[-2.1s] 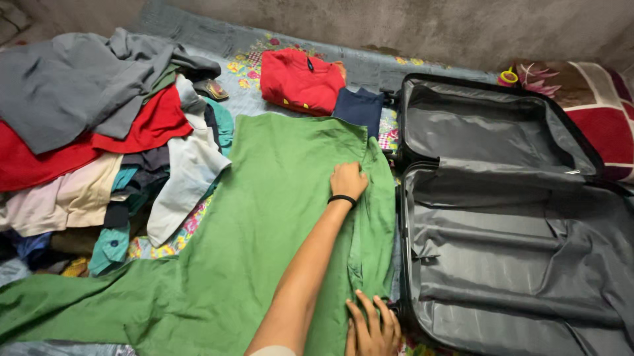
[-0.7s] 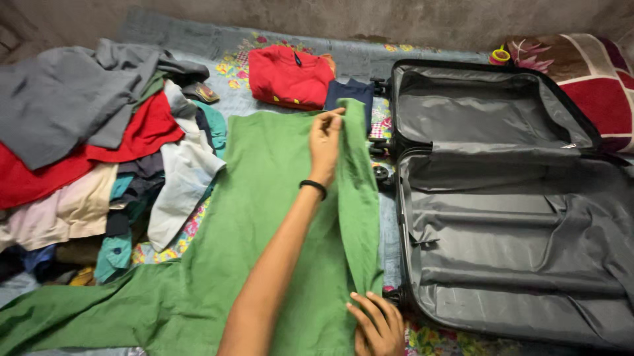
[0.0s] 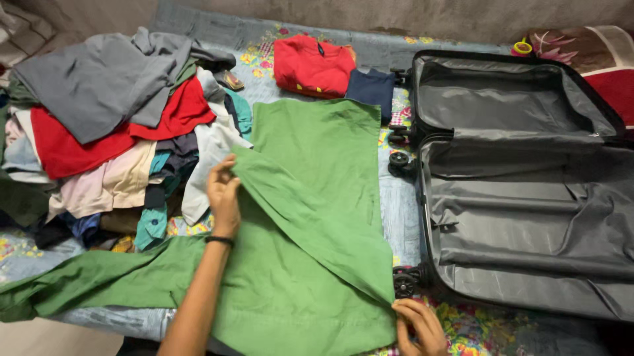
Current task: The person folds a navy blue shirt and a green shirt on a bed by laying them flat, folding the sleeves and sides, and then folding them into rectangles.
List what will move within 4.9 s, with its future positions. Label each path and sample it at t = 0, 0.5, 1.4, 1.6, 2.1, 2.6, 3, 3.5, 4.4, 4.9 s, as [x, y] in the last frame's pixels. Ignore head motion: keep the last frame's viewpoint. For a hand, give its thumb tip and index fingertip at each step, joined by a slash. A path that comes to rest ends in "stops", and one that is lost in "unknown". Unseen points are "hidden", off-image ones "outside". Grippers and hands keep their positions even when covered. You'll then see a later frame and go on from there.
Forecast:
green long-sleeved shirt: [307, 222] [300, 225] [288, 230] [287, 227] [285, 229] [289, 231] [289, 228] [291, 230] [292, 229] [296, 227]
left hand: [238, 180]/[231, 163] [138, 271]/[113, 255] [140, 317]/[131, 294] [261, 333]/[256, 298] [222, 314]/[205, 302] [233, 287]/[228, 275] [235, 294]/[227, 284] outside/[379, 347] [304, 308]/[300, 282] [325, 296]/[311, 263]
right hand: [398, 313]/[396, 306] [375, 336]/[376, 323] [350, 340]/[346, 327] [342, 338]/[339, 328] [307, 317]/[306, 294] [333, 310]/[335, 288] [312, 333]/[310, 312] [402, 332]/[394, 298] [358, 332]/[356, 305] [368, 161]/[386, 154]

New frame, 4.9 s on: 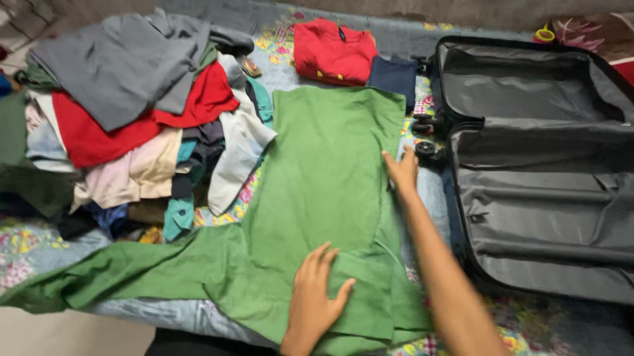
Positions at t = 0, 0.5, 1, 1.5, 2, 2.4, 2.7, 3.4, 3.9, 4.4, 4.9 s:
green long-sleeved shirt: [319, 218] [312, 213] [313, 214] [316, 211] [316, 207] [322, 210] [316, 206] [318, 209] [316, 208] [308, 212] [315, 218]
left hand: [357, 286]/[343, 253] [317, 285]/[308, 257] [324, 282]/[318, 263] [328, 284]/[324, 268] [330, 286]/[326, 268] [332, 289]/[330, 270] [328, 286]/[332, 274] [328, 286]/[333, 278] [322, 293]/[329, 278] [319, 275]/[311, 245] [296, 281]/[285, 256]
right hand: [387, 149]/[404, 142] [371, 130]/[368, 122] [359, 122]/[387, 105] [387, 91]/[389, 87] [353, 99]/[350, 89] [362, 108]/[362, 99] [357, 76]/[359, 72] [358, 98]/[359, 96] [360, 100]/[359, 87] [371, 161]/[370, 159] [339, 307]/[338, 273]

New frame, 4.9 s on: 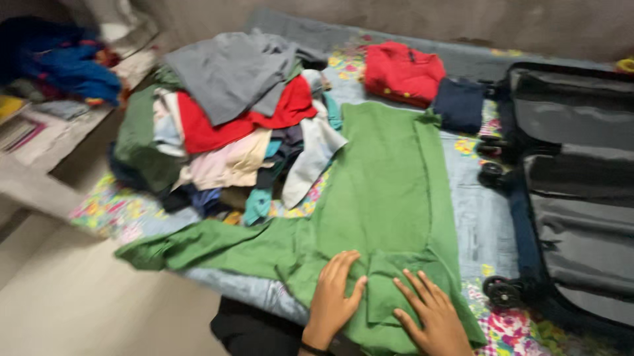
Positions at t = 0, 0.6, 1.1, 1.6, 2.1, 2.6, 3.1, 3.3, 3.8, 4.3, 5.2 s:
green long-sleeved shirt: [381, 222] [375, 214] [366, 209] [364, 197] [359, 198] [362, 199] [359, 201] [352, 200] [350, 202] [357, 201] [356, 200]
left hand: [360, 279]/[353, 254] [166, 262]/[129, 259] [134, 237]/[118, 244] [111, 218]/[98, 226] [102, 215]/[101, 215] [104, 224]/[109, 216] [110, 214]/[93, 208] [98, 202]/[83, 193] [89, 192]/[74, 183] [96, 168]/[83, 157] [161, 203]/[163, 186]
right hand: [397, 313]/[397, 280] [371, 293]/[369, 266] [294, 287]/[287, 268] [243, 276]/[231, 252] [241, 291]/[223, 270] [249, 245]/[248, 240] [224, 258]/[217, 253] [255, 262]/[240, 253] [304, 288]/[294, 276] [316, 289]/[308, 280] [302, 299]/[293, 286]

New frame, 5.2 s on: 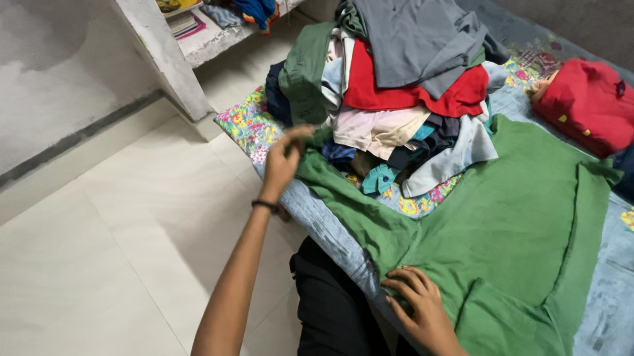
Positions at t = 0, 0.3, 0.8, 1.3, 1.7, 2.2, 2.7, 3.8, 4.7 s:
green long-sleeved shirt: [503, 237] [500, 234] [501, 236] [506, 222] [505, 217] [501, 228] [508, 242] [503, 243] [491, 246]
left hand: [296, 146]/[305, 132] [297, 174]/[301, 167] [293, 159]/[289, 149] [288, 151]/[281, 147] [287, 142]/[281, 140] [325, 212]/[327, 203] [347, 232]/[340, 218] [333, 214]/[314, 201] [339, 199]/[327, 191]
right hand: [388, 300]/[384, 284] [388, 296]/[385, 281] [316, 168]/[319, 139] [319, 130]/[306, 120] [315, 134]/[303, 124] [370, 185]/[354, 177] [384, 220]/[377, 207] [359, 169]/[356, 156] [342, 243]/[350, 213]

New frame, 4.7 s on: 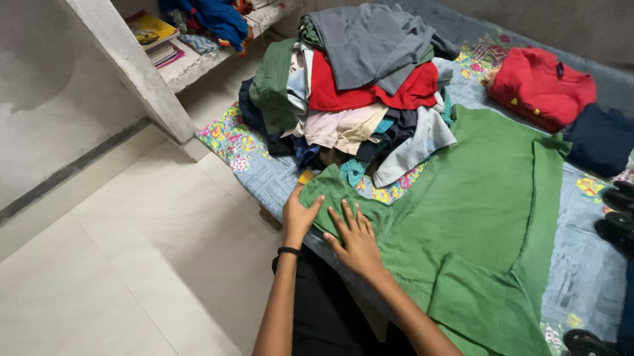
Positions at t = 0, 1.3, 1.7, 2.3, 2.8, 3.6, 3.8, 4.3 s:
green long-sleeved shirt: [461, 222] [486, 253] [484, 249] [488, 249] [472, 246] [492, 242] [481, 242] [495, 245]
left hand: [319, 195]/[309, 189] [412, 329]/[419, 312] [430, 342]/[434, 324] [460, 329]/[455, 317] [460, 171]/[445, 161] [512, 158]/[507, 147] [481, 196]/[479, 181] [411, 330]/[405, 279]
right hand: [326, 236]/[331, 207] [453, 342]/[447, 324] [435, 319]/[441, 295] [468, 344]/[480, 318] [443, 353]/[460, 331] unknown

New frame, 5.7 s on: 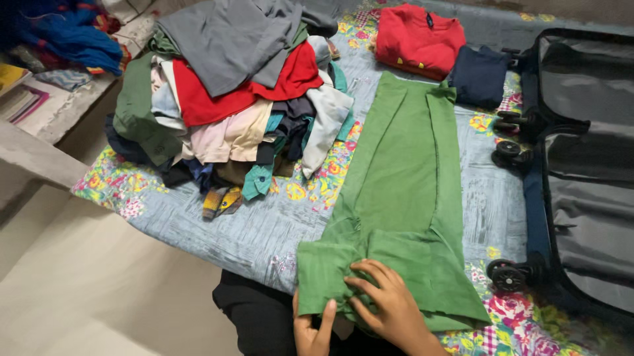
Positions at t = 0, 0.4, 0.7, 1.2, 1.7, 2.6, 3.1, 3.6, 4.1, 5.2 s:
green long-sleeved shirt: [398, 203] [393, 203] [393, 203] [389, 207] [385, 205] [398, 200] [401, 208] [400, 209] [400, 206] [410, 211]
left hand: [332, 308]/[321, 287] [333, 304]/[335, 291] [325, 305]/[315, 287] [373, 327]/[350, 280] [354, 322]/[356, 299] [323, 281]/[311, 255] [321, 275]/[315, 257] [351, 289]/[335, 256] [401, 288]/[382, 255] [367, 294]/[366, 266]
right hand: [352, 304]/[349, 280] [370, 306]/[368, 295] [368, 305]/[366, 290] [373, 153]/[375, 150] [384, 148]/[385, 149] [362, 225]/[364, 206] [377, 238]/[381, 221] [398, 270]/[404, 246] [420, 278]/[413, 251] [414, 295]/[413, 263]

